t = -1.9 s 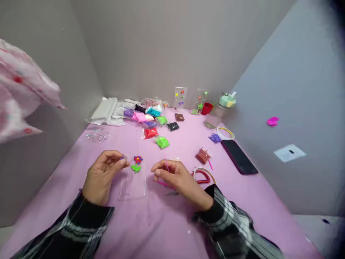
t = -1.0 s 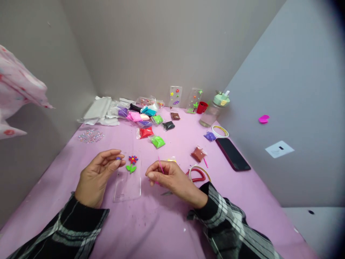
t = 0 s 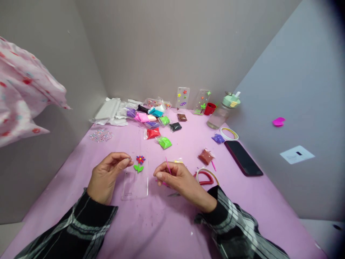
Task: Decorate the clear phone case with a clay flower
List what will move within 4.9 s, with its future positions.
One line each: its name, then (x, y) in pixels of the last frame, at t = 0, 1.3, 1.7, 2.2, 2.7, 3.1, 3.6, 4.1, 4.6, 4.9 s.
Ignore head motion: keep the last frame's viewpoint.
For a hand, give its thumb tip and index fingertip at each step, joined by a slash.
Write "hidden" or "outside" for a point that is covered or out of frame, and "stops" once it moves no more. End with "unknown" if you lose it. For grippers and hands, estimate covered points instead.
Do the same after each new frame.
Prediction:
left hand: (129, 158)/(127, 157) (129, 158)/(126, 156) (128, 157)/(126, 155) (129, 158)/(130, 160) (133, 161)/(131, 164) (134, 161)/(133, 160) (136, 162)/(136, 161) stops

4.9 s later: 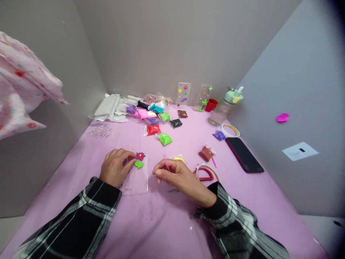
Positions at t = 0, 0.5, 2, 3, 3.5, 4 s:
pink plastic sculpting tool: (167, 165) (166, 165) (158, 166) (154, 148) (145, 163) (153, 150)
left hand: (136, 158)/(136, 157) (136, 158)/(136, 156) (141, 180)/(146, 182) unknown
right hand: (155, 171)/(154, 177) (154, 171)/(154, 177) (136, 178)/(133, 169) (147, 148)/(146, 156) (145, 163)/(145, 166) (159, 151)/(153, 150)

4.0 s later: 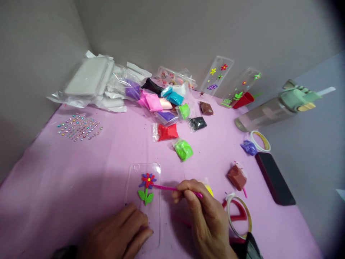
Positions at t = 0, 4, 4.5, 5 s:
pink plastic sculpting tool: (175, 189) (170, 198) (168, 197) (174, 195)
right hand: (186, 191)/(177, 192) (174, 204)/(166, 198) (173, 204)/(166, 199) (184, 202)/(173, 198)

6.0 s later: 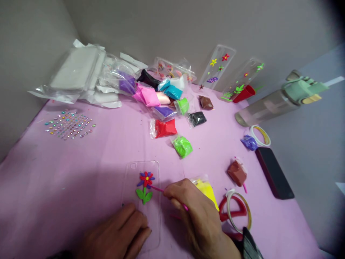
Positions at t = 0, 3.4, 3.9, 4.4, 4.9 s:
pink plastic sculpting tool: (168, 194) (177, 224) (183, 223) (183, 221) (185, 196)
right hand: (176, 203)/(165, 195) (172, 209)/(156, 198) (171, 208)/(159, 196) (174, 207)/(159, 197) (187, 193)/(178, 200)

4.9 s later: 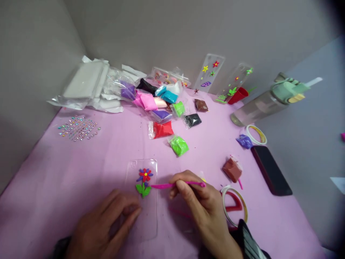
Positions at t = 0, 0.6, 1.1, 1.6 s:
pink plastic sculpting tool: (178, 185) (198, 195) (183, 185) (179, 199)
left hand: (140, 209)/(140, 209) (147, 188)/(151, 185) (147, 183)/(146, 185) (143, 181)/(141, 183)
right hand: (179, 183)/(171, 189) (193, 190)/(181, 180) (189, 189)/(174, 181) (175, 197)/(165, 197)

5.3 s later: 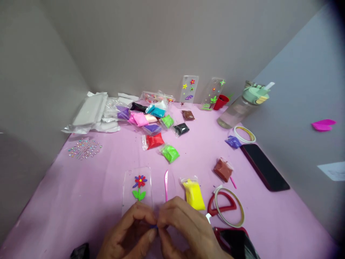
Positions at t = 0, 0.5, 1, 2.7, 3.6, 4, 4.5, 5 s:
purple clay lump: (155, 227) (155, 230) (158, 224) hidden (155, 226) (170, 205) stops
tiny purple clay bit: hidden hidden hidden hidden hidden (133, 223) (134, 215) (133, 217)
right hand: (168, 224)/(159, 231) (155, 237)/(150, 226) (167, 219)/(163, 224) (161, 213)/(162, 217) (156, 232)/(150, 230) (165, 209)/(162, 209) (163, 207)/(162, 216) (162, 206)/(158, 204)

